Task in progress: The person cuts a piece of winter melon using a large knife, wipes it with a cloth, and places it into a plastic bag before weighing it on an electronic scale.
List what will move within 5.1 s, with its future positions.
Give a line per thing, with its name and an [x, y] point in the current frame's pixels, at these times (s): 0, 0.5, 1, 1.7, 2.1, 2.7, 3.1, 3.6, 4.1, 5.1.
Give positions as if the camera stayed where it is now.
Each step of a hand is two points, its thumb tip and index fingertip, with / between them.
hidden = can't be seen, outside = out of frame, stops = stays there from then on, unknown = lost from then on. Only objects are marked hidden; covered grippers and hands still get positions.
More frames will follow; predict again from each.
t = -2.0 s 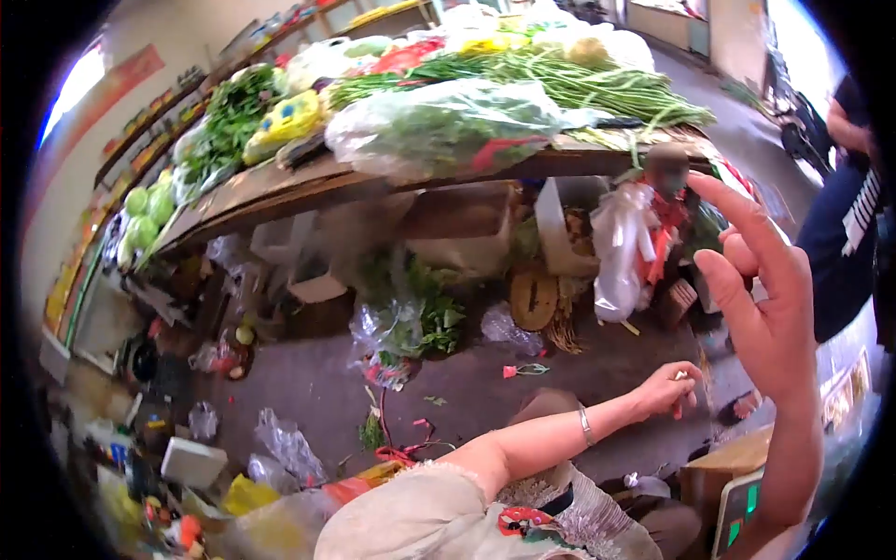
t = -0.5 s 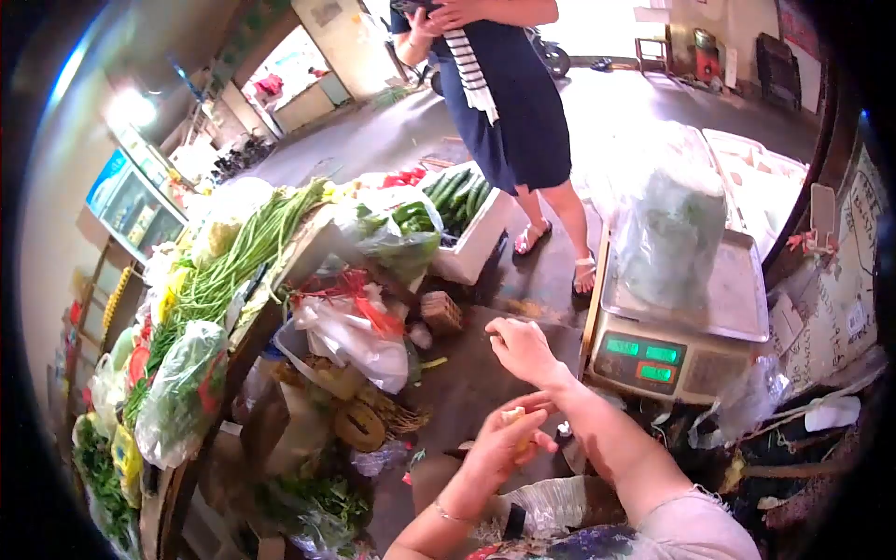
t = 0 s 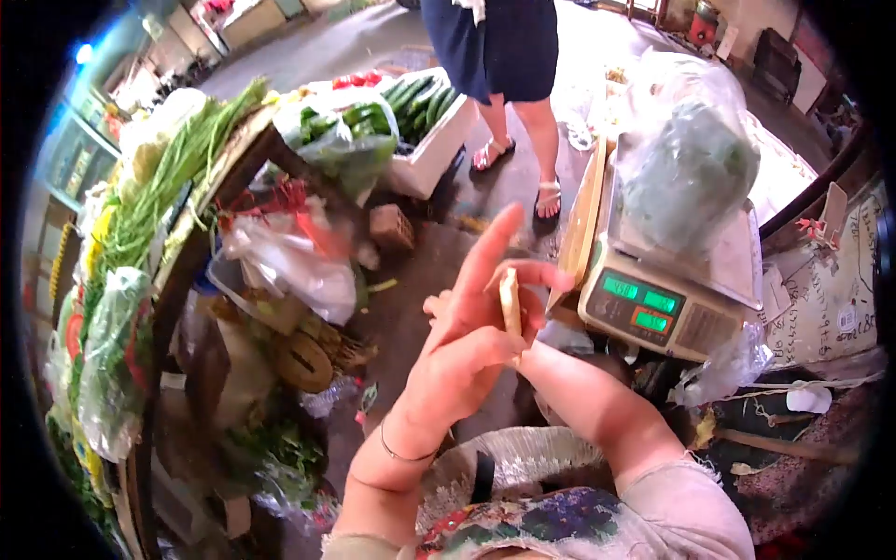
piece of golden flatbread: [511, 301] [498, 310] [553, 481] [574, 498] [566, 501] [595, 519] [598, 516] [580, 531] hidden hidden
left hand: [519, 349]/[518, 213] [523, 339]/[524, 259] [591, 470]/[602, 452] [600, 472]/[610, 454] [592, 478]/[612, 453] [563, 494]/[612, 447] [559, 492]/[606, 449] [616, 468]/[614, 462] [540, 511]/[576, 485] [352, 296]/[392, 260]
right hand: [436, 345]/[434, 334] [430, 344]/[427, 333] [433, 336]/[434, 333] [432, 340]/[433, 336] [430, 345]/[430, 335] [431, 339]/[429, 329] [503, 218]/[536, 176] [454, 272]/[442, 265] [419, 337]/[415, 327] [425, 331]/[421, 324]

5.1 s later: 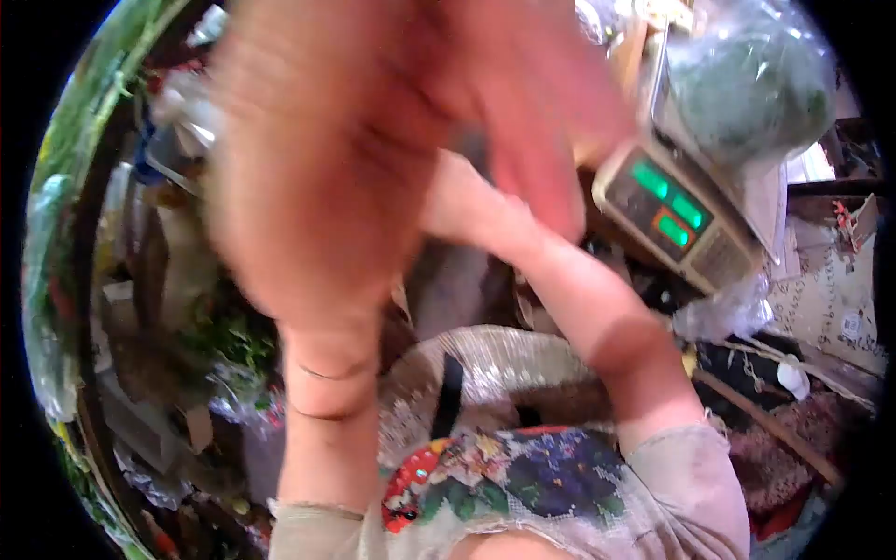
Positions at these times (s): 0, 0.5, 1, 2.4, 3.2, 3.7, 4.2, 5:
piece of golden flatbread: hidden hidden hidden hidden hidden hidden outside [723, 538]
left hand: [223, 21]/outside [175, 174]/[229, 128] [176, 238]/[205, 213] unknown
right hand: [392, 192]/[388, 182] [400, 206]/[395, 201] [392, 209]/[390, 203] [386, 212]/[382, 202] [384, 219]/[379, 207] [383, 217]/[378, 211] [388, 215]/[387, 210] [392, 218]/[391, 210]

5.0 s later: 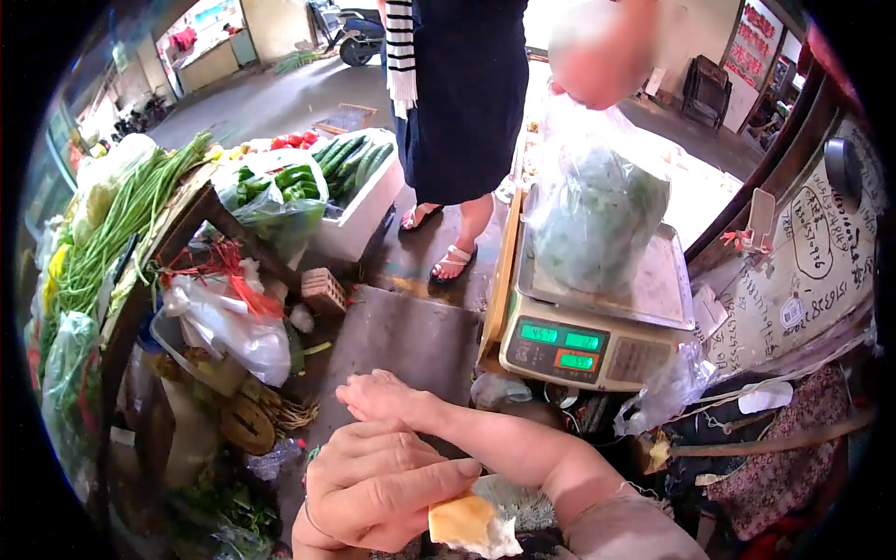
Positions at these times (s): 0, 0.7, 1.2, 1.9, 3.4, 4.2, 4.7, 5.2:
left hand: [465, 520]/[464, 472] [447, 494]/[465, 454] [443, 490]/[463, 452] [448, 483]/[469, 455] [489, 534]/[494, 510] [445, 534]/[479, 531] [476, 556]/[492, 543] [454, 554]/[482, 552]

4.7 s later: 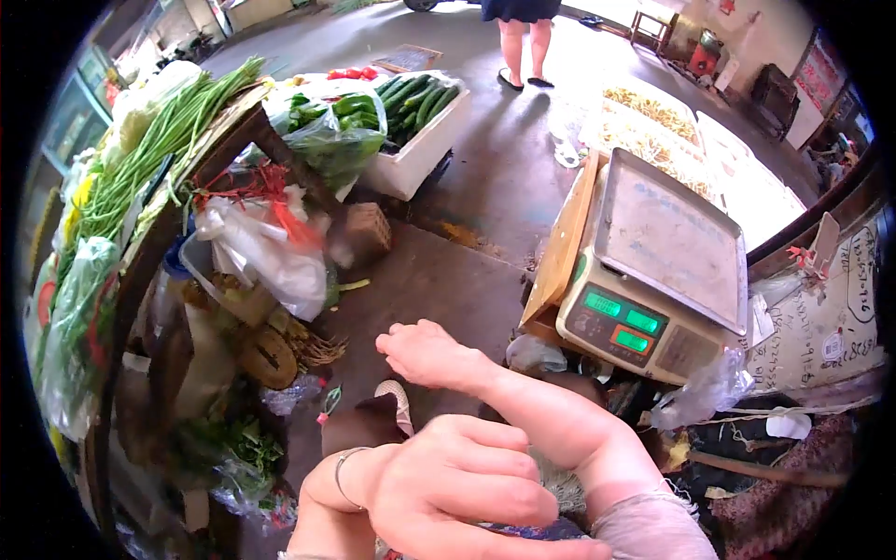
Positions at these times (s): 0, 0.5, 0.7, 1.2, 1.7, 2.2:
left hand: outside/[598, 553] [539, 559]/[574, 559] [538, 557]/[572, 555] [553, 546]/[581, 518] [546, 536]/[582, 508] [542, 535]/[582, 507]

